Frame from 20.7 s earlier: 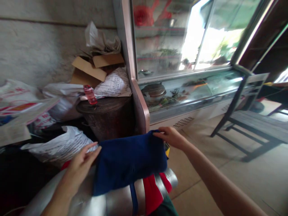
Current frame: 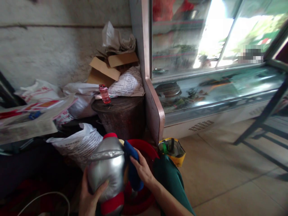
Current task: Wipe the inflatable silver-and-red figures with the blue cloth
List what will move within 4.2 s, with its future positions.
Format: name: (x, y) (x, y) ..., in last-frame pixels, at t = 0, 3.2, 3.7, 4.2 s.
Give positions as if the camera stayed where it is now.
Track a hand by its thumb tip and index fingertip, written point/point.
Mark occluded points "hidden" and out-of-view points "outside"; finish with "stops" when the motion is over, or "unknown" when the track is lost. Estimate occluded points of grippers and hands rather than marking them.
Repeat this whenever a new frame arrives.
blue cloth: (133, 166) (130, 191) (124, 189) (118, 188)
inflatable silver-and-red figure: (107, 173) (105, 172) (104, 171) (104, 167)
left hand: (105, 175)/(88, 165) (87, 159)/(85, 159) (86, 160)/(86, 159) (88, 160)/(89, 160)
right hand: (130, 155)/(130, 146) (132, 173)/(126, 177) (114, 209)/(118, 187) (114, 200)/(116, 181)

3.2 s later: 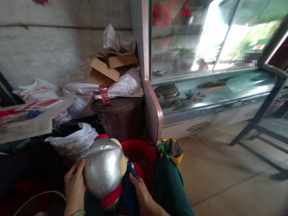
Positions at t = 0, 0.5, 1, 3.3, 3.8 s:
blue cloth: (129, 190) (123, 188) (117, 187) hidden (111, 144)
left hand: (86, 157)/(84, 158) (86, 158)/(85, 158) (87, 159)/(88, 159) (87, 167)/(87, 164) (86, 170)/(85, 164)
right hand: (130, 172)/(125, 176) (112, 209)/(116, 186) (112, 198)/(115, 179) unknown

